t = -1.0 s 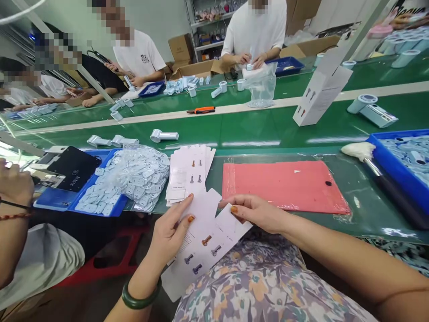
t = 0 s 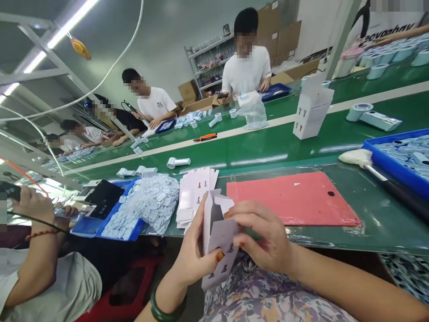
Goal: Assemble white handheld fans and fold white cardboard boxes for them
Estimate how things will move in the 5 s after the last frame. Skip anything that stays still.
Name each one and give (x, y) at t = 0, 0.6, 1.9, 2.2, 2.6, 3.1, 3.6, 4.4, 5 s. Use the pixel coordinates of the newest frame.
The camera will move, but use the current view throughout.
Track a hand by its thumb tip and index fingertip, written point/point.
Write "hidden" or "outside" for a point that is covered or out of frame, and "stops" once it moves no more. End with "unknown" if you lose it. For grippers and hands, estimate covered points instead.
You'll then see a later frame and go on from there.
white cardboard fan box: (219, 240) (247, 217) (246, 202) (237, 186) (250, 174) (262, 157) (249, 164) (258, 179) (250, 172)
left hand: (222, 249)/(208, 200) (244, 233)/(247, 200) (235, 191)/(234, 171) (222, 187)/(238, 165) (283, 207)/(248, 171) (257, 172)/(261, 150) (249, 170)/(250, 153) (274, 183)/(263, 173) (262, 169)/(267, 160)
right hand: (241, 239)/(228, 227) (252, 204)/(247, 207) (255, 224)/(258, 184) (268, 222)/(260, 165) (283, 195)/(266, 154) (293, 176)/(277, 143) (248, 197)/(267, 153) (263, 203)/(275, 163) (278, 209)/(275, 158)

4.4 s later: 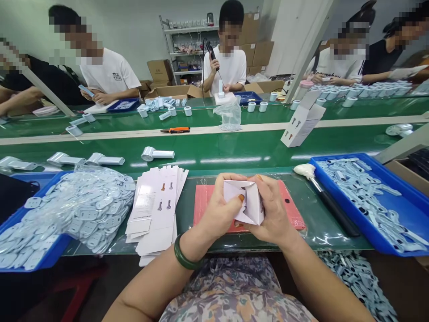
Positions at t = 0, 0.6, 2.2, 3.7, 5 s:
white cardboard fan box: (243, 202) (241, 197) (278, 120) (312, 126) (312, 126)
white cardboard fan box: hidden (155, 203) (161, 202) (206, 303) (234, 243)
left hand: (251, 198)/(239, 184) (241, 182)/(244, 170) (176, 222)/(158, 199) outside/(197, 271) (219, 243)/(210, 218)
right hand: (236, 216)/(256, 178) (255, 230)/(256, 171) (261, 138)/(252, 139) (204, 283)/(199, 276) (248, 211)/(227, 180)

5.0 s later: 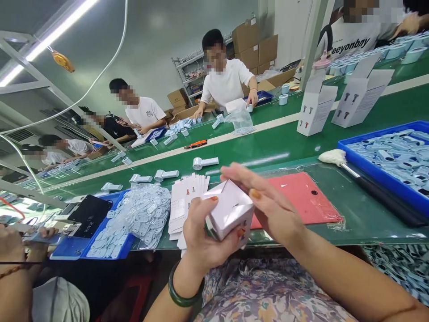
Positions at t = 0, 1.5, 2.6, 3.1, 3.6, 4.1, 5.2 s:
white cardboard fan box: (229, 211) (250, 191) (309, 114) stops
white cardboard fan box: hidden (181, 207) (188, 205) (185, 258) (217, 289) (228, 283) (238, 232)
left hand: (235, 227)/(219, 203) (253, 215)/(225, 172) (202, 228)/(194, 205) (183, 240)/(177, 219) (210, 274)/(212, 247) outside/(221, 257) (241, 248)/(216, 217)
right hand: (247, 195)/(229, 174) (254, 207)/(248, 177) unknown

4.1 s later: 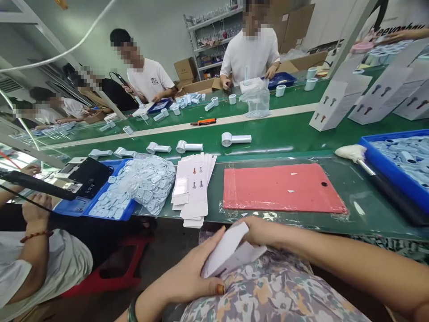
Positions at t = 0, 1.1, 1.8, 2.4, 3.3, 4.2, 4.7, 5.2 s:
white cardboard fan box: (231, 250) (267, 203) (296, 183) (263, 185) (260, 153) (336, 80) (351, 88) (351, 88)
white handheld fan body: (235, 139) (235, 139) (235, 139) (235, 139) (235, 139) (235, 139) (259, 134) (266, 138)
left hand: (227, 286)/(223, 229) (251, 222)/(236, 188) (264, 215)/(245, 184) (264, 191)/(261, 173) (274, 191)/(250, 144) (273, 147)/(262, 147) (265, 128)/(261, 128) (269, 140)/(264, 138)
right hand: (237, 241)/(233, 238) (256, 193)/(250, 180) (263, 218)/(275, 151) (261, 209)/(267, 167) (282, 187)/(282, 136) (314, 104)/(335, 95) (389, 112)/(387, 111) unknown

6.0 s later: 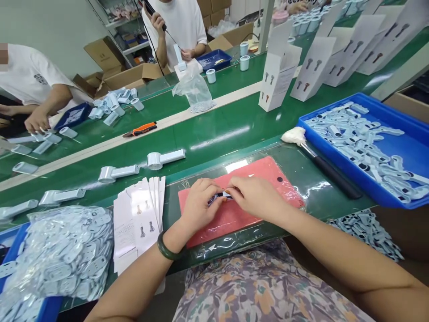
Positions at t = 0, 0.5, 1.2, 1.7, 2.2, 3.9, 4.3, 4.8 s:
white handheld fan body: (216, 197) (227, 208) (223, 128) (245, 110) stops
white handheld fan body: (165, 158) (165, 158) (165, 158) hidden hidden (232, 204) (209, 122) (214, 121)
white handheld fan body: (118, 173) (118, 173) (118, 173) (118, 173) (118, 173) (118, 173) (136, 169) (157, 164)
pale blue fan handle cover: (225, 193) (237, 205) (235, 132) (251, 116) stops
pale blue fan handle cover: hidden hidden hidden (371, 133) (353, 129) (244, 206) (218, 121) (220, 125)
pale blue fan handle cover: hidden hidden hidden hidden hidden hidden (346, 119) (292, 141)
left hand: (224, 196)/(226, 195) (226, 211)/(231, 203) (210, 131)/(210, 133) unknown
right hand: (229, 189)/(230, 194) (232, 206)/(223, 199) (349, 150)/(337, 143) (354, 135)/(344, 133) (331, 135)/(321, 128) (233, 208)/(224, 191) (340, 118)/(338, 124) (299, 134)/(293, 141)

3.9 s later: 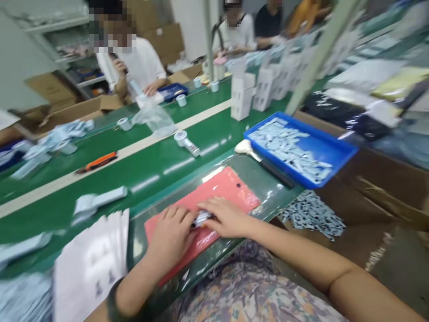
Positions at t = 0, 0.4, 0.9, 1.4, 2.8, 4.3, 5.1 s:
white handheld fan body: (198, 219) (168, 143) (169, 147) stops
white handheld fan body: (99, 200) (115, 196) (131, 192) (146, 188) (197, 225) (151, 159) (151, 159)
white handheld fan body: (23, 248) (23, 248) (23, 248) (23, 248) (23, 248) hidden (152, 229)
pale blue fan handle cover: (204, 217) (173, 142) (175, 150) stops
pale blue fan handle cover: hidden (277, 125) (250, 145) (230, 189) (202, 221) (158, 160) (158, 160)
pale blue fan handle cover: hidden hidden hidden hidden hidden (220, 198) (189, 211)
left hand: (194, 224)/(199, 216) (157, 149)/(163, 149) unknown
right hand: (203, 223)/(194, 208) (271, 131)/(272, 134) (245, 146)/(244, 152) (231, 191)/(226, 190) (207, 223)/(197, 215) (222, 199)/(216, 200) (195, 212)/(194, 213)

